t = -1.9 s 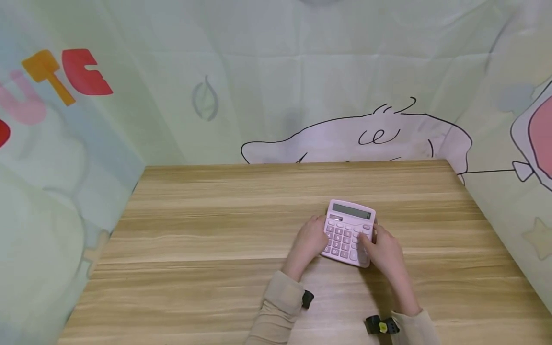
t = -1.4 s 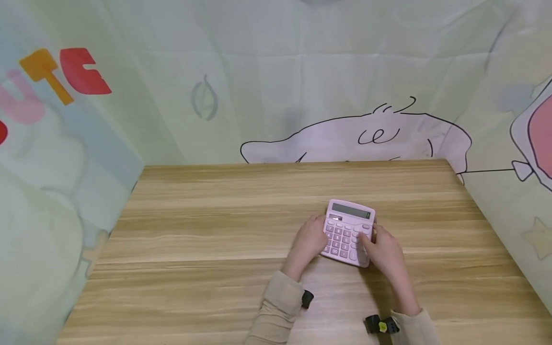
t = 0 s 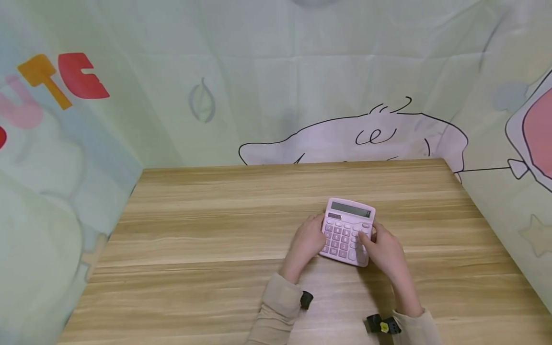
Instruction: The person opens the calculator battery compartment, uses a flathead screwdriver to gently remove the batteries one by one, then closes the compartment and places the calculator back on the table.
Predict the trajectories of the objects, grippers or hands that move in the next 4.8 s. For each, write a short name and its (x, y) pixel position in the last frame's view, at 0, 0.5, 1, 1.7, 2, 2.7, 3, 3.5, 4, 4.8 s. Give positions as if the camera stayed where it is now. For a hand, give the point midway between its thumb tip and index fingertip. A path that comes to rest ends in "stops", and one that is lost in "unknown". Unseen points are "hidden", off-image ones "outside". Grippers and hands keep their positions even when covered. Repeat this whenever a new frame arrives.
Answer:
pink calculator: (348, 232) (348, 231) (349, 230) (350, 228) (351, 226) (353, 225) (354, 224) stops
left hand: (312, 224) (312, 221) (312, 221) (312, 218) (313, 218) (314, 215) (314, 214) stops
right hand: (353, 229) (354, 227) (356, 225) (359, 223) (360, 222) (364, 215) (366, 213) (367, 212) stops

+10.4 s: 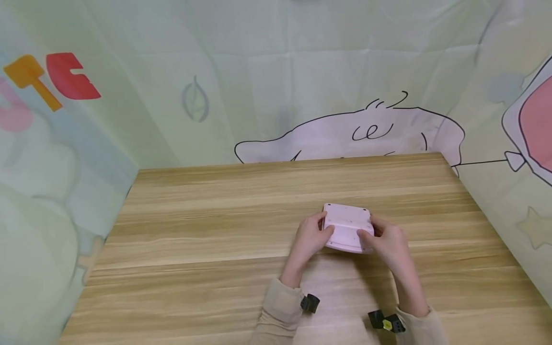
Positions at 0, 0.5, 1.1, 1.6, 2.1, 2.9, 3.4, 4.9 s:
right hand: (353, 223) (351, 225) (351, 228) (349, 230) (347, 232) (347, 232) (342, 227) (335, 231)

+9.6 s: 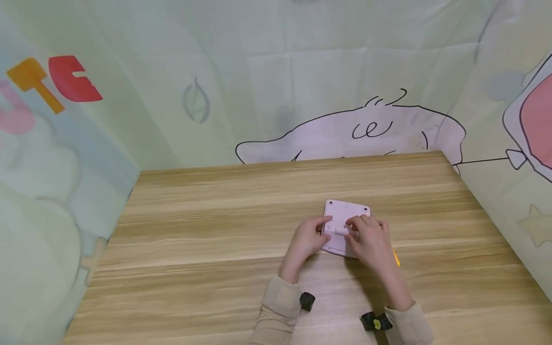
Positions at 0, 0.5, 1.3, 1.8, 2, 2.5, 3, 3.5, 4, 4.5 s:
pink battery cover: (343, 231) (343, 230) (346, 232) (349, 232) (349, 232) (351, 234) (355, 237) (359, 242) (362, 247) (366, 252)
right hand: (336, 230) (337, 229) (339, 230) (341, 231) (342, 230) (345, 229) (351, 232) (355, 235) (358, 240) (360, 245)

